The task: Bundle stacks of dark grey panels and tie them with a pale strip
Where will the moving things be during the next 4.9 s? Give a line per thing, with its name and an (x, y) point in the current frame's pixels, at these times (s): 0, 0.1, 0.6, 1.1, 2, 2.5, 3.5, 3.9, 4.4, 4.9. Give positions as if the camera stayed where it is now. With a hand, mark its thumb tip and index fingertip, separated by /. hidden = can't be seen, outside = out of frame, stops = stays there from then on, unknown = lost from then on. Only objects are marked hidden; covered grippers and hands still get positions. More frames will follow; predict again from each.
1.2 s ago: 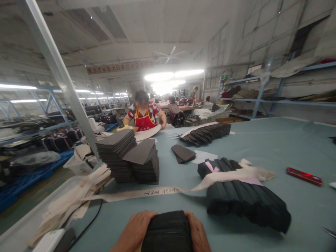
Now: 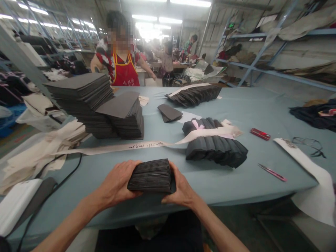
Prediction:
small stack of dark grey panels: (151, 176) (151, 176) (147, 177) (161, 177) (174, 144) (177, 147) (180, 150) (181, 150) (181, 149) (182, 144)
left hand: (138, 189)/(142, 167) (138, 189)/(142, 167) (137, 184)/(144, 167) (147, 171)/(161, 160) (171, 128)/(185, 129) (175, 131)/(187, 132) (176, 133)/(191, 133) (176, 132)/(191, 132) (172, 137)/(184, 124) (169, 140)/(171, 128)
right hand: (159, 203)/(167, 161) (160, 196)/(165, 160) (159, 195)/(164, 162) (167, 188)/(180, 168) (172, 150)/(189, 147) (173, 152)/(188, 151) (177, 163)/(189, 160) (179, 162)/(188, 161) unknown

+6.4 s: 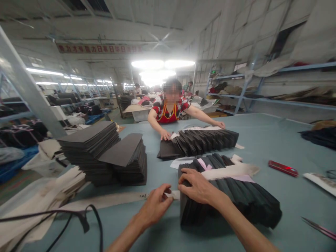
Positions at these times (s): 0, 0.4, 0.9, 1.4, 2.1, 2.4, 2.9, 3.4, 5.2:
small stack of dark grey panels: (193, 197) (191, 198) (190, 199) (191, 200) (193, 204) (191, 204) (189, 204) (191, 204) (190, 189)
left hand: (171, 198)/(172, 188) (110, 172)/(113, 179) (120, 170)/(117, 152) (124, 162)/(128, 147) (124, 158)/(129, 144) (125, 158)/(130, 144) (130, 156)/(129, 143) (158, 215)/(158, 196) (191, 222)/(189, 198)
right hand: (181, 187)/(178, 186) (180, 187)/(178, 187) (176, 188)/(178, 192) (173, 192)/(179, 193) (177, 192)/(176, 190) (172, 194)/(172, 191) (172, 195)/(170, 191) (179, 194)/(176, 187) (155, 153)/(156, 154)

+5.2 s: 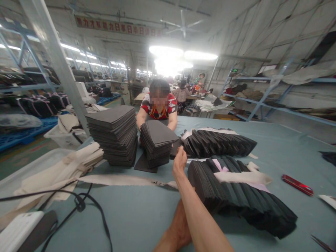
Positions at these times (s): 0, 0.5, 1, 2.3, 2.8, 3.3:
left hand: (204, 214)/(201, 193) (199, 209)/(197, 191) (162, 189)/(163, 186) (148, 135)/(148, 141) (142, 127)/(144, 131) (144, 129)/(142, 130)
right hand: (173, 144)/(171, 146) (184, 135)/(179, 136) (184, 134)/(179, 134) (177, 134)/(176, 133) unknown

